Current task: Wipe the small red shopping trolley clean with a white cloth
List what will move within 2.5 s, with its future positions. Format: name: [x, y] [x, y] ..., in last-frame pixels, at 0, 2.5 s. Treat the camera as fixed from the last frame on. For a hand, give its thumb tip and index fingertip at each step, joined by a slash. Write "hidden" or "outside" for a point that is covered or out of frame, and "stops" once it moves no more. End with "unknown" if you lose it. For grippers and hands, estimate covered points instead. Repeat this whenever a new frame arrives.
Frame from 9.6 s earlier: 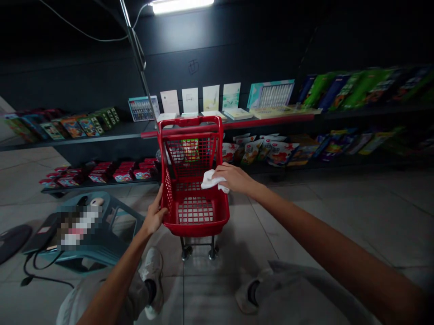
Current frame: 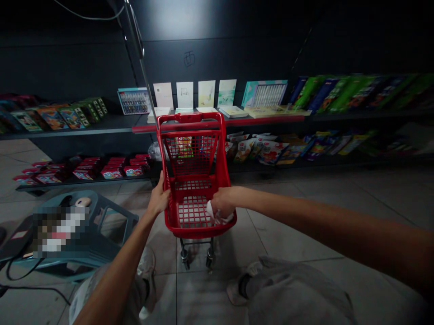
small red shopping trolley: [195, 181] [213, 172]
white cloth: [214, 210] [197, 192]
left hand: [170, 192]/[163, 171] [188, 210]/[182, 215]
right hand: [224, 213]/[217, 213] [196, 198]/[199, 197]

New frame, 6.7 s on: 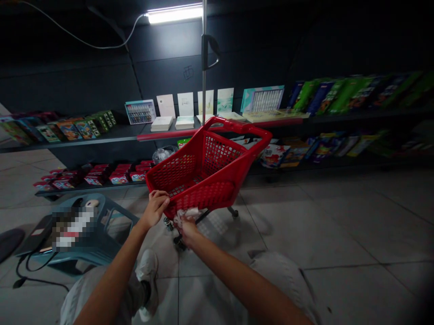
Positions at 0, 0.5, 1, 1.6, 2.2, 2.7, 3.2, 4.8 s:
small red shopping trolley: [202, 176] [200, 175] [197, 174] [195, 174] [195, 173] [193, 174] [191, 177] [180, 172]
white cloth: [187, 215] [204, 201] [220, 187] [237, 187] [249, 177] [263, 165] [231, 159] hidden
left hand: [169, 199]/[171, 206] [170, 198]/[172, 191] [174, 190]/[170, 192] [171, 185]/[167, 190] [170, 185]/[166, 190] [161, 181]/[160, 188] [153, 179]/[154, 184] [194, 192]/[182, 180]

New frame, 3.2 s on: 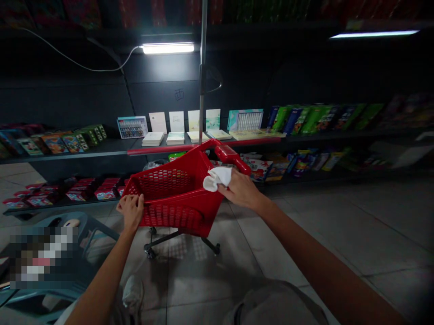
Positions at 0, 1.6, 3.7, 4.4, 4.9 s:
small red shopping trolley: [180, 194] [169, 190] stops
white cloth: [217, 178] hidden [210, 204] [206, 182] [233, 143]
left hand: [141, 197]/[142, 202] [182, 211]/[171, 198] [192, 205]/[189, 191] [167, 204]/[172, 202] [139, 202]/[144, 211]

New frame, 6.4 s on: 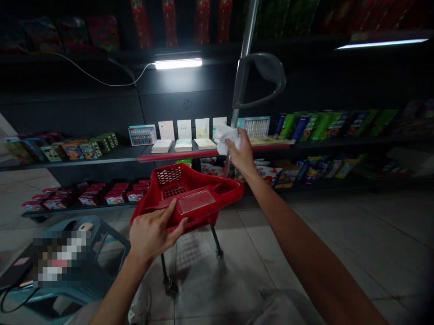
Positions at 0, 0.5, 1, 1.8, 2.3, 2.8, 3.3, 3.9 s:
white cloth: [226, 138] [225, 164] [211, 195] [197, 206] [187, 203] [229, 193] [205, 205] [165, 230]
left hand: [183, 221]/[177, 201] [149, 208]/[150, 210] [188, 233]/[193, 212] [142, 212]/[147, 213] [152, 216]/[151, 206] [161, 208]/[155, 197] [158, 203]/[156, 197] [157, 199]/[156, 194]
right hand: [225, 139]/[230, 129] [224, 168]/[225, 161] [211, 202]/[213, 191] [205, 218]/[193, 208] [194, 211]/[181, 200] [232, 199]/[227, 188] [202, 208]/[206, 199] [169, 233]/[164, 230]

